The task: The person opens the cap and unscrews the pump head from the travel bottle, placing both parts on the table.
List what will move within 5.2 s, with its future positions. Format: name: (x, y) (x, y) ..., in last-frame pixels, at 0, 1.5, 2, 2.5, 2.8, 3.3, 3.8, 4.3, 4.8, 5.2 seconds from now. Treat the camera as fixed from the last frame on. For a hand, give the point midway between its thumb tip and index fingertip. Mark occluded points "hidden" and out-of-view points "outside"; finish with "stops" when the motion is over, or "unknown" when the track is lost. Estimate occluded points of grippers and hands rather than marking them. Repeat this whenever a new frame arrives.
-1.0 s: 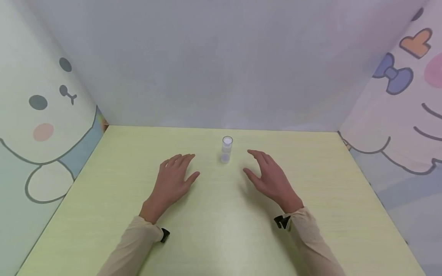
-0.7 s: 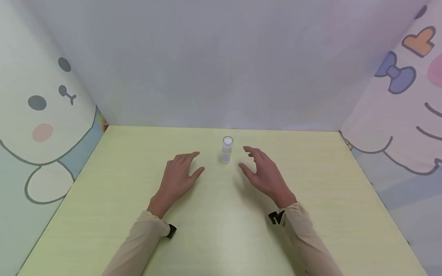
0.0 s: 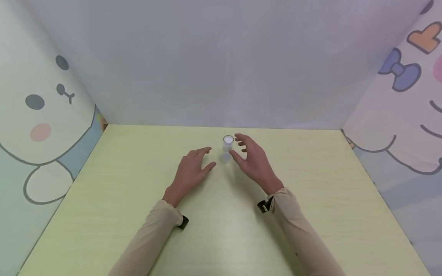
clear travel bottle body: (227, 153) (226, 150) (224, 152) (222, 155) (222, 157) (223, 155) (227, 158) (228, 158) (227, 160) (224, 162)
clear plastic cap: (228, 141) (231, 141) (237, 144) (240, 150) (240, 153) (244, 152) (246, 146) (251, 143) stops
white pump head: (228, 142) (231, 142) (236, 145) (237, 151) (237, 153) (239, 152) (242, 148) (243, 150) stops
left hand: (212, 157) (226, 151) (227, 152) (227, 155) (227, 157) (229, 156) (232, 159) (232, 159) (232, 160) (229, 162)
right hand: (233, 145) (230, 140) (236, 143) (238, 151) (236, 155) (239, 153) (246, 147) (251, 143) (252, 143) (254, 142)

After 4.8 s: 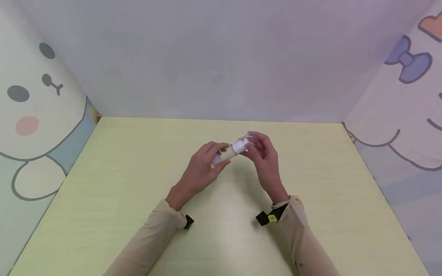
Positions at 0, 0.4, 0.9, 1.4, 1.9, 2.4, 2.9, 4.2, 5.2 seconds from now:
clear travel bottle body: (223, 156) (219, 159) (216, 161) (212, 160) (212, 161) (211, 161) (212, 161) (213, 160) (221, 165)
clear plastic cap: (246, 142) (247, 141) (251, 139) (254, 143) (252, 149) (250, 152) (250, 155) hidden hidden
white pump head: (240, 146) (237, 147) (232, 149) (229, 150) (229, 150) (228, 150) (229, 150) (229, 150) (235, 155)
left hand: (229, 156) (225, 158) (221, 161) (219, 160) (219, 160) (218, 160) (218, 160) (220, 161) (228, 167)
right hand: (249, 139) (251, 138) (254, 137) (251, 142) (250, 148) (249, 152) (249, 155) (240, 151) (232, 157)

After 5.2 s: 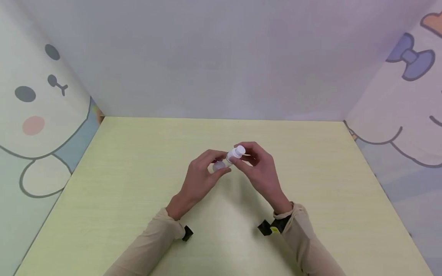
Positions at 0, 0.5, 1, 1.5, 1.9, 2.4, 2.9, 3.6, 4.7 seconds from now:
clear travel bottle body: (222, 163) (225, 171) (223, 176) (221, 175) stops
white pump head: (236, 153) (234, 163) (233, 168) (233, 165) (231, 164) (229, 162) (234, 166) stops
left hand: (229, 165) (230, 175) (228, 180) stops
right hand: (233, 155) (231, 167) (228, 172) (234, 168) stops

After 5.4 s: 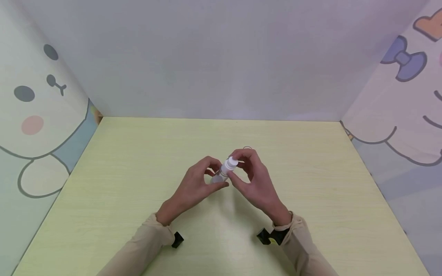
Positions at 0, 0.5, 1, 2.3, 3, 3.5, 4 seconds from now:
right hand: (230, 168) (231, 166) (228, 169) (229, 176) (227, 171) (229, 168) (226, 159)

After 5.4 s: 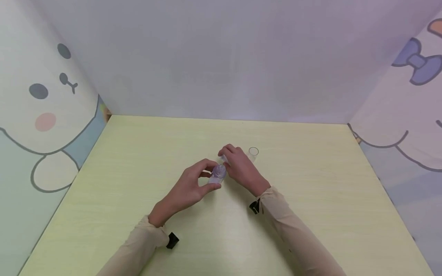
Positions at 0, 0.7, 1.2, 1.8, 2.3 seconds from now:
clear travel bottle body: (217, 176) (216, 174) (211, 171) (203, 164) (197, 162)
left hand: (220, 181) (220, 179) (214, 175) (205, 168) (198, 164)
right hand: (222, 161) (225, 164) (222, 163) (227, 169) (231, 174)

